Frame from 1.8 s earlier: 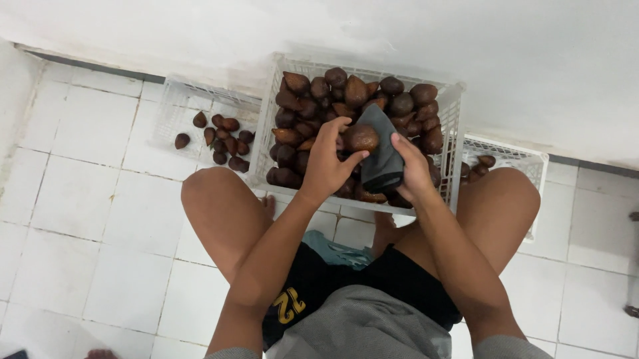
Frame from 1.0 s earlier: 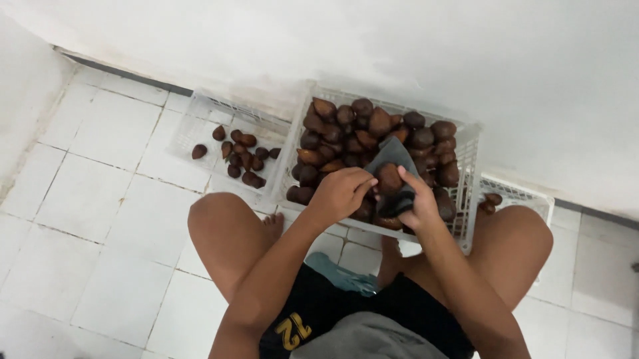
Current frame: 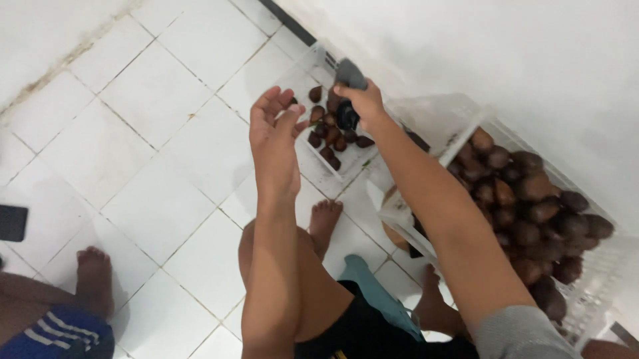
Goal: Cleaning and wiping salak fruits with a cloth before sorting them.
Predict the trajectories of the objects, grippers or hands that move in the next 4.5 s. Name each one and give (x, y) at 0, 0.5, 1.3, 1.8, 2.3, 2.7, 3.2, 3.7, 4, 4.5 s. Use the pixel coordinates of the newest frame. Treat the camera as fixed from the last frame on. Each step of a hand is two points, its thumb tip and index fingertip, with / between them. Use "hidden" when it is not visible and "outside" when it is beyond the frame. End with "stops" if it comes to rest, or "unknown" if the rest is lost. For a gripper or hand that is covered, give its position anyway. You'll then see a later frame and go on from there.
gray cloth with black edge: (349, 86) (345, 139) (413, 71) (626, 264) outside outside outside (562, 281) (555, 265) (549, 270)
elongated brown salak fruit: hidden hidden hidden hidden hidden hidden (551, 257) (558, 266) (559, 266) (537, 244)
left hand: (297, 110)/(278, 90) (304, 86)/(295, 69) (318, 104)/(325, 88) (455, 176)/(462, 179) (429, 214)/(423, 191) (432, 212)/(431, 195) (543, 266)/(544, 237) (550, 285)/(541, 251) (554, 281)/(551, 253) (553, 256)/(534, 229)
right hand: (332, 85)/(357, 78) (333, 143)/(354, 134) (407, 83)/(412, 60) (612, 268)/(629, 248) outside outside (632, 291)/outside (583, 294)/(572, 255) (535, 278)/(557, 250) (530, 282)/(552, 257)

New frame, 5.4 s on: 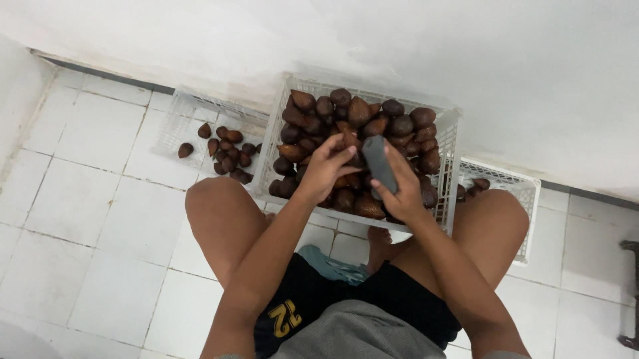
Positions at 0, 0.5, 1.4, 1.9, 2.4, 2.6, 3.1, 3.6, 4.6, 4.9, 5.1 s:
gray cloth with black edge: (379, 166) (383, 162) (379, 158) (375, 160) (374, 170) (389, 158) (394, 165) (391, 169) (391, 164) (389, 171) (389, 170)
elongated brown salak fruit: (350, 147) (355, 151) (364, 154) (354, 154) (335, 141) (336, 140) (369, 160) (370, 167) (370, 160) (369, 171) (368, 171)
left hand: (355, 148)/(355, 135) (353, 151)/(351, 139) (365, 160)/(359, 146) (358, 156)/(360, 134) (328, 138)/(326, 120) (330, 137)/(327, 118) (371, 167)/(367, 149) (363, 156)/(357, 163) (368, 172)/(375, 150) (366, 170)/(371, 160) (366, 169)/(372, 165)
right hand: (372, 177)/(384, 141) (377, 175)/(386, 144) (377, 163)/(378, 150) (371, 170)/(374, 142) (377, 178)/(370, 158) (388, 169)/(389, 140) (416, 140)/(382, 154) (385, 181)/(399, 146) (398, 164)/(400, 141) (379, 186)/(399, 149) (378, 185)/(399, 149)

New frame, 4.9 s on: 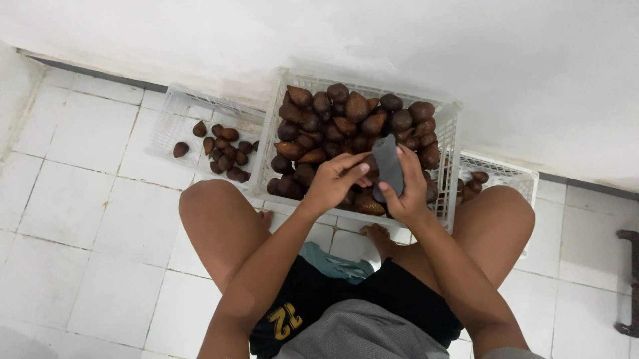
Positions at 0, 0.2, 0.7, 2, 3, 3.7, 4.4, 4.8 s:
elongated brown salak fruit: (368, 168) (367, 168) (368, 166) (375, 164) (361, 155) (369, 164) (365, 156) (369, 161)
left hand: (365, 167)/(370, 156) (364, 166)/(371, 162) (374, 175)/(368, 151) (373, 170)/(380, 150) (346, 151)/(352, 149) (360, 168)/(366, 166) (364, 167)/(367, 150) (365, 173)/(374, 144)
right hand: (378, 182)/(399, 145) (377, 181)/(398, 146) (389, 158)/(390, 137) (404, 151)/(380, 158) (416, 152)/(381, 159) (390, 163)/(384, 141) (395, 159)/(393, 137) (399, 157)/(393, 137)

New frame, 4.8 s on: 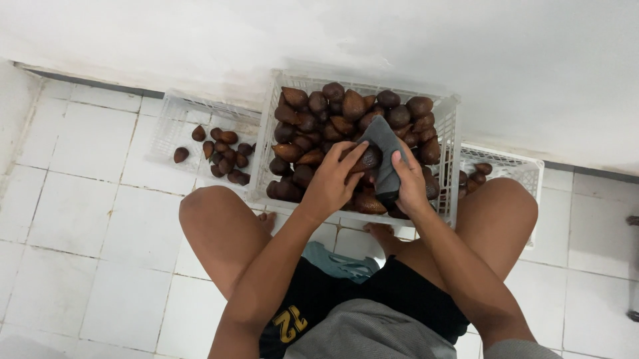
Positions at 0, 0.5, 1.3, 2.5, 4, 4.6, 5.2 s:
gray cloth with black edge: (385, 160) (383, 159) (386, 167) (390, 158) (385, 158) (385, 143) (364, 160)
elongated brown salak fruit: (364, 159) (364, 160) (365, 167) (361, 151) (336, 137) (341, 142) (341, 163)
left hand: (361, 171)/(369, 142) (371, 172)/(364, 146) (371, 178)/(369, 158) (357, 161)/(359, 133) (330, 138)/(318, 130) (334, 139)/(331, 123) (360, 163)/(355, 138)
right hand: (395, 154)/(389, 133) (389, 158)/(386, 135) (394, 155)/(383, 143) (393, 168)/(400, 136) (383, 169)/(382, 146) (384, 153)/(387, 127) (367, 171)/(362, 153)

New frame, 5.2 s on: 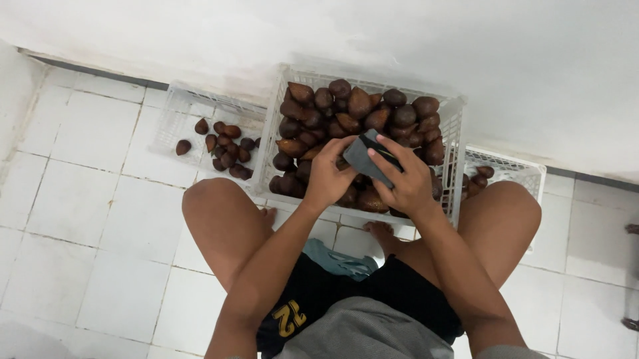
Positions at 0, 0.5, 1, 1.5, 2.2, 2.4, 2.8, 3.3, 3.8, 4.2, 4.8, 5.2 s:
gray cloth with black edge: (368, 158) (408, 140) (380, 153) (403, 141) (371, 155) (388, 143) (390, 148) (378, 152) (398, 146) (383, 153) (396, 148) (384, 143)
elongated brown salak fruit: (345, 160) (351, 142) (358, 154) (351, 146) (351, 156) (359, 149) (356, 146) (358, 152) (357, 146) (363, 156) (354, 142) (358, 148)
left hand: (364, 160)/(360, 135) (356, 154)/(343, 132) (370, 167)/(358, 147) (354, 146)/(351, 128) (365, 163)/(360, 139) (364, 161)/(358, 131) (365, 154)/(352, 126) (365, 162)/(354, 136) (365, 156)/(349, 135) (371, 165)/(368, 144) (361, 149)/(343, 135) (367, 158)/(353, 139)
right hand: (371, 168)/(367, 150) (408, 149)/(413, 124) (382, 161)/(381, 136) (404, 147)/(408, 123) (371, 167)/(373, 144) (388, 152)/(389, 130) (391, 153)/(391, 131) (380, 155)/(376, 137) (402, 149)/(402, 127) (386, 158)/(384, 139) (393, 155)/(400, 129) (383, 150)/(386, 134)

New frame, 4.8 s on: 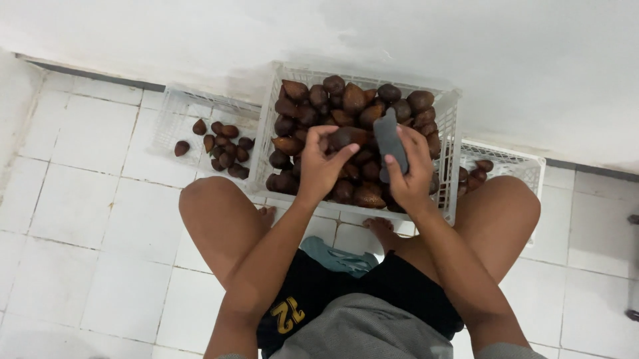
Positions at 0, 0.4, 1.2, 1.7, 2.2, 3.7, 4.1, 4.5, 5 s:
gray cloth with black edge: (390, 145) (379, 140) (381, 161) (375, 157) (384, 159) (372, 156) (289, 113) (171, 101) (220, 127)
elongated brown salak fruit: (349, 140) (353, 145) (364, 152) (350, 147) (364, 149) (348, 154) (263, 116) (143, 103) (201, 132)
left hand: (356, 146)/(338, 132) (362, 154)/(348, 136) (352, 148)/(360, 127) (358, 154)/(351, 138) (363, 155)/(359, 131) (288, 141)/(296, 145) (149, 140)/(161, 158) (129, 134)/(120, 128) (166, 156)/(145, 151)
right hand: (388, 151)/(394, 125) (378, 147)/(381, 130) (397, 141)/(375, 153) (361, 169)/(368, 145) (378, 158)/(380, 153) (362, 165)/(368, 155) (275, 124)/(282, 111) (154, 111)/(165, 97) (204, 132)/(225, 114)

